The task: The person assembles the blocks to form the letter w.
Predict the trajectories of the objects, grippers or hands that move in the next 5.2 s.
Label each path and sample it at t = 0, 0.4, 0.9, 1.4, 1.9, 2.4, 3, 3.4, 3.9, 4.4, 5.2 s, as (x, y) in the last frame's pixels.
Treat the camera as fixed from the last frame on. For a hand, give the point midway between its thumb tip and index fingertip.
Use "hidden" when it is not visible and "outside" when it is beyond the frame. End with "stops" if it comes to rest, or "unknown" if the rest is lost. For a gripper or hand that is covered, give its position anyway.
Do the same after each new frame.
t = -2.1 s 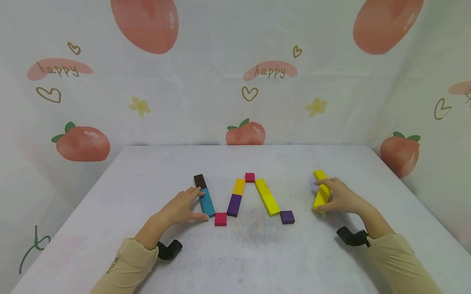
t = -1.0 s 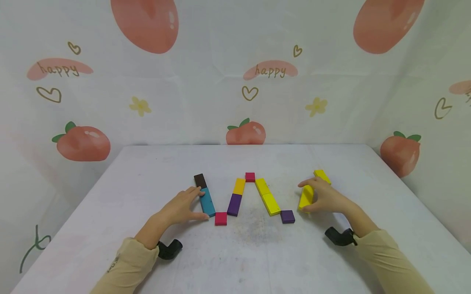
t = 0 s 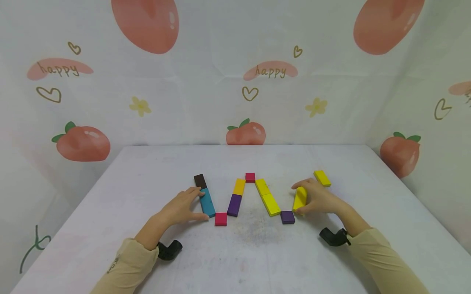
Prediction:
right hand: (293, 202) (292, 203) (291, 203) (291, 203) (291, 203) (291, 203) (290, 202) (296, 192) (315, 176) stops

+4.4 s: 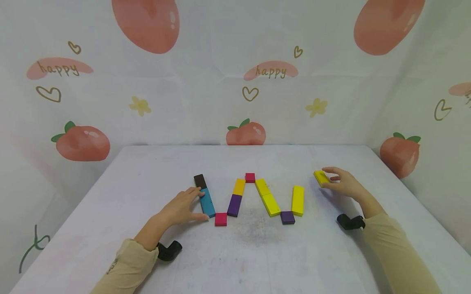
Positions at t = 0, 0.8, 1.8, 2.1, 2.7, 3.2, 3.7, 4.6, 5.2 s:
short yellow block: (322, 178) (321, 178) (321, 178) (319, 178) (313, 177) (309, 177) (304, 177) (299, 179) (298, 179)
right hand: (321, 177) (318, 178) (318, 177) (315, 177) (310, 177) (305, 176) (300, 175) (295, 177) (295, 177)

